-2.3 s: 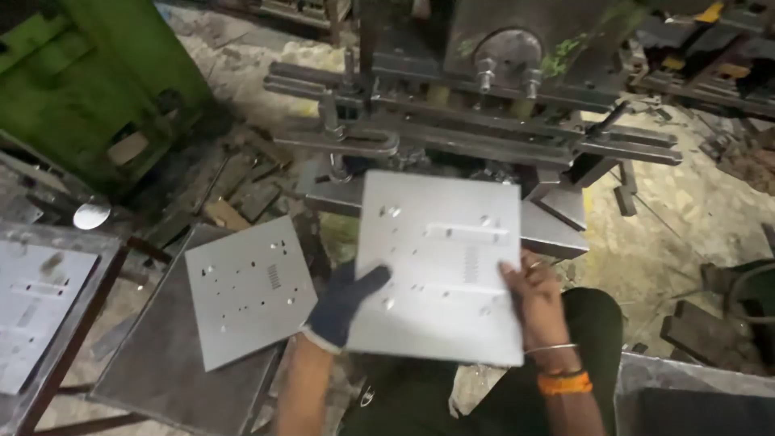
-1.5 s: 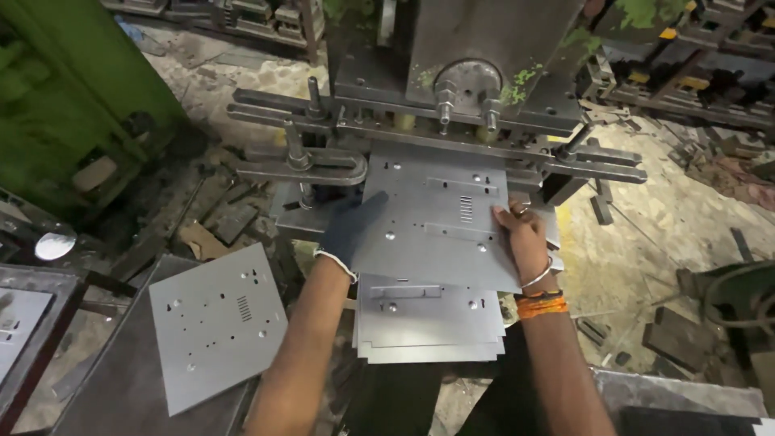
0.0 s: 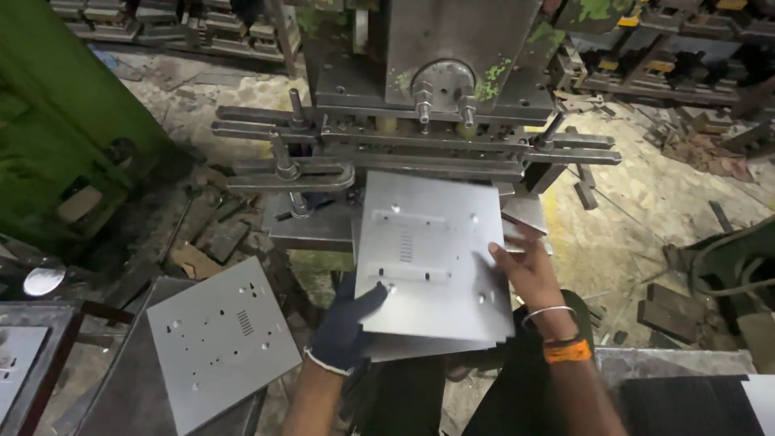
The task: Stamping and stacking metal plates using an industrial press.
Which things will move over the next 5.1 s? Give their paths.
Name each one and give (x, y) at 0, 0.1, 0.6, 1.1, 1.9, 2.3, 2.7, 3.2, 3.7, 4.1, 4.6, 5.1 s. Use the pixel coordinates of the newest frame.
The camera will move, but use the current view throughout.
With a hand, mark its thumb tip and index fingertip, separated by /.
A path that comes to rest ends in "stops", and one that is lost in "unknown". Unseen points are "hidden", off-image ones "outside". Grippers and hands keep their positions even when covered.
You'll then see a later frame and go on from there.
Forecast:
perforated square metal plate: (434, 257) (437, 234) (427, 214) (426, 214) (407, 277) stops
perforated square metal plate: (223, 340) (223, 340) (223, 340) (223, 340) (219, 342) (226, 342) (390, 283) (419, 202) (412, 201) (419, 296) (424, 216) (414, 210)
left hand: (383, 290)/(391, 264) (385, 270)/(390, 249) (376, 239)/(381, 223) (380, 253)/(377, 220) (183, 382)/(162, 403) (196, 399)/(169, 373) (338, 307)/(341, 282) (368, 193)/(373, 190) (361, 195)/(370, 193) (363, 268)/(377, 259) (375, 221)/(384, 211) (361, 201)/(368, 201)
right hand: (494, 247)/(514, 230) (490, 237)/(496, 248) (481, 210)/(501, 221) (478, 207)/(481, 191) (255, 362)/(272, 332) (278, 347)/(280, 336) (443, 278)/(443, 266) (476, 191)/(480, 196) (455, 187)/(467, 175) (389, 266)/(387, 197) (481, 216)/(477, 204) (473, 205)/(484, 215)

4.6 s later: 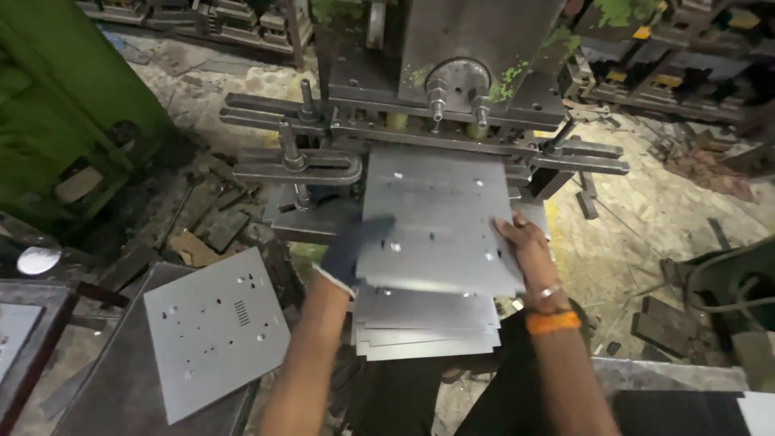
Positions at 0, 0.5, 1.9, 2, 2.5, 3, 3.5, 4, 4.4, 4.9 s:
perforated square metal plate: (438, 220) (427, 214) (422, 267) stops
perforated square metal plate: (218, 332) (218, 332) (211, 331) (209, 337) (206, 334) (221, 341) (425, 240) (432, 201) (437, 203) (406, 266)
left hand: (391, 223)/(399, 214) (376, 202)/(381, 202) (177, 362)/(160, 387) (158, 374)/(157, 371) (170, 363)/(157, 395) (195, 387)/(179, 371) (376, 247)/(380, 232) (377, 199)/(382, 195) (377, 196)/(382, 188) (346, 249)/(376, 245)
right hand: (499, 223)/(495, 212) (488, 212)/(499, 223) (256, 359)/(266, 343) (254, 357)/(262, 340) (245, 357)/(262, 339) (285, 363)/(295, 331) (489, 246)/(487, 232) (487, 205)/(493, 219) (481, 202)/(484, 210) (438, 239)/(435, 197)

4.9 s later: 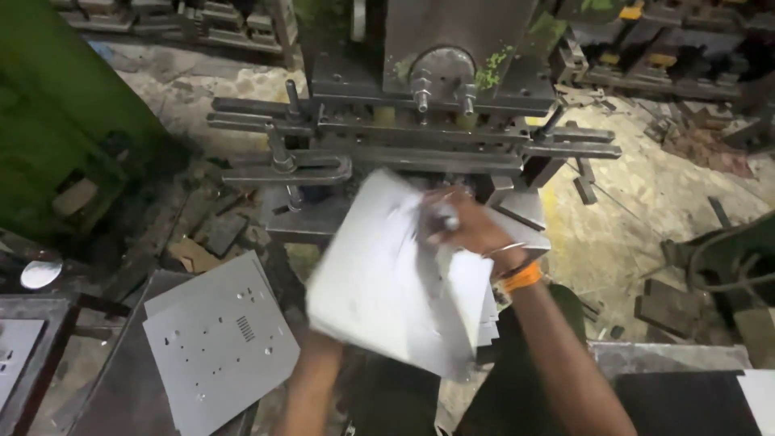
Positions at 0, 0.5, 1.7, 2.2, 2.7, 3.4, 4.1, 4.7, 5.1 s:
perforated square metal plate: (394, 272) (423, 266) (417, 220) (398, 286) stops
perforated square metal plate: (222, 346) (222, 346) (222, 346) (220, 345) (215, 347) (427, 225) (422, 200) (430, 290) (434, 226)
left hand: (338, 255)/(368, 249) (378, 275)/(389, 249) (316, 242)/(329, 242) (203, 324)/(198, 324) (149, 398)/(142, 389) (376, 220)/(382, 211) (371, 182)/(372, 175) (337, 245)/(378, 246) (384, 232)/(392, 218)
right hand: (429, 242)/(425, 200) (466, 247)/(492, 214) (475, 206)/(477, 192) (353, 266)/(343, 251) (272, 355)/(279, 337) (485, 214)/(482, 207) (475, 179)/(474, 184) (392, 259)/(383, 196) (485, 222)/(500, 206)

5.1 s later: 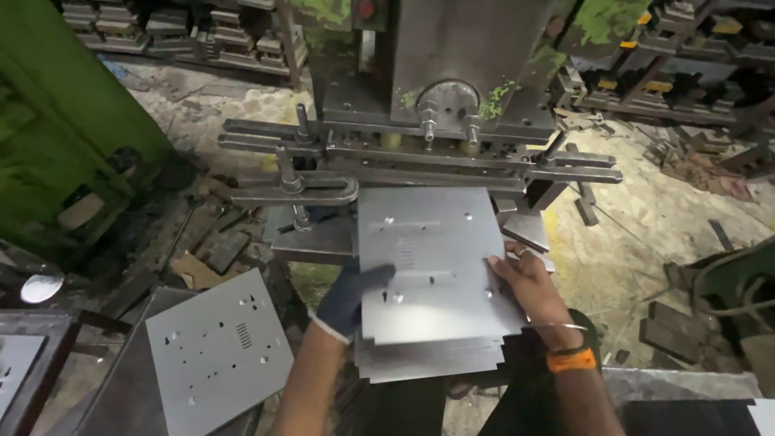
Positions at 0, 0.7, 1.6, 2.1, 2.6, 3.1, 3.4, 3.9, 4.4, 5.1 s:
perforated square metal plate: (436, 263) (427, 238) (420, 289) stops
perforated square metal plate: (219, 354) (219, 354) (221, 354) (203, 363) (218, 378) (431, 247) (431, 225) (430, 229) (422, 276) (445, 240)
left hand: (386, 274)/(394, 258) (379, 223)/(383, 220) (234, 310)/(219, 309) (168, 402)/(156, 401) (168, 391)/(182, 391) (389, 251)/(394, 243) (384, 212)/(387, 203) (384, 210)/(386, 205) (376, 254)/(381, 242) (398, 246)/(404, 233)
right hand: (488, 262)/(503, 245) (484, 237)/(479, 224) (388, 275)/(381, 260) (239, 393)/(249, 369) (311, 418)/(312, 384) (488, 246)/(487, 233) (486, 217)/(493, 222) (485, 217)/(484, 219) (456, 245)/(461, 225) (502, 243)/(498, 229)

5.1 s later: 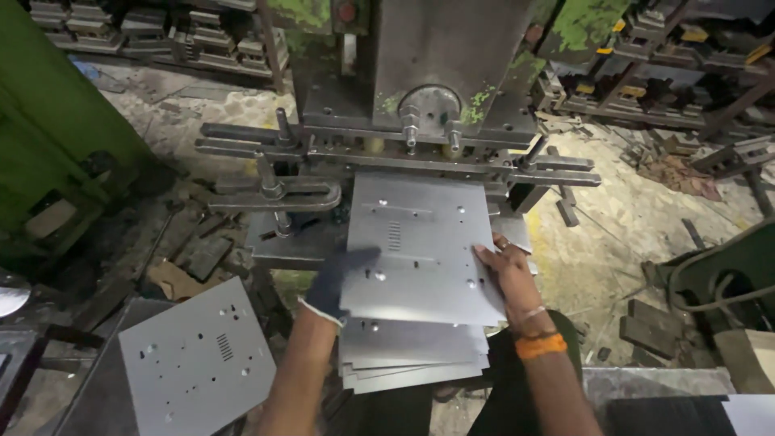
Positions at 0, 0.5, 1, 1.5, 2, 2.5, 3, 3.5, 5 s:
perforated square metal plate: (421, 247) (405, 234) (405, 237) (420, 337) stops
perforated square metal plate: (199, 365) (199, 365) (199, 365) (195, 366) (189, 367) (165, 384) (413, 270) (413, 223) (424, 254)
left hand: (375, 254)/(380, 241) (355, 222)/(358, 220) (302, 257)/(317, 256) (188, 346)/(196, 343) (153, 399)/(136, 427) (132, 408)/(141, 419) (365, 274)/(368, 254) (363, 209)/(365, 201) (374, 253)/(381, 236)
right hand: (477, 249)/(474, 234) (465, 225)/(464, 223) (463, 229)/(464, 229) (403, 277)/(393, 254) (229, 391)/(244, 374) (242, 411)/(245, 389) (473, 273)/(476, 260) (466, 222)/(473, 233) (479, 239)/(483, 231)

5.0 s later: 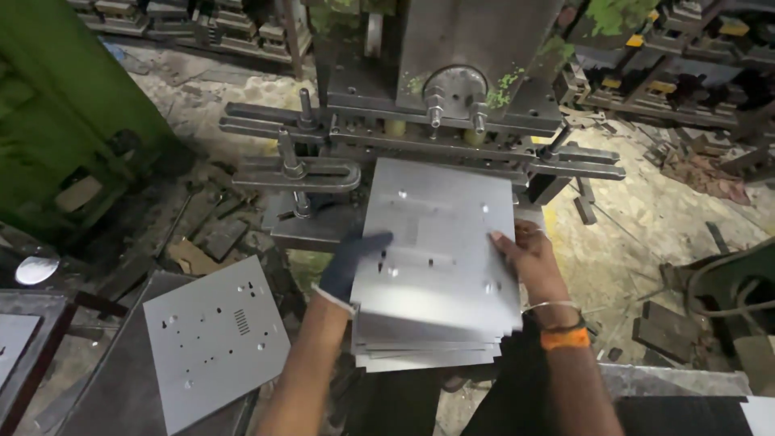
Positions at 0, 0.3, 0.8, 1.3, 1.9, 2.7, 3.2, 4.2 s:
perforated square metal plate: (437, 245) (438, 225) (429, 229) (439, 251) (420, 291) stops
perforated square metal plate: (217, 340) (217, 340) (217, 340) (217, 340) (218, 338) (342, 312) (431, 210) (422, 214)
left hand: (387, 242)/(396, 226) (386, 202)/(385, 198) (336, 206)/(345, 203) (285, 268)/(296, 268) (181, 368)/(162, 395) (288, 330)/(293, 307) (378, 193)/(383, 192) (365, 197)/(372, 199)
right hand: (495, 233)/(500, 225) (497, 221)/(494, 225) (488, 220)/(489, 226) (500, 240)/(496, 235) (262, 358)/(276, 344) (413, 329)/(411, 337) (489, 222)/(491, 231) (462, 222)/(487, 213)

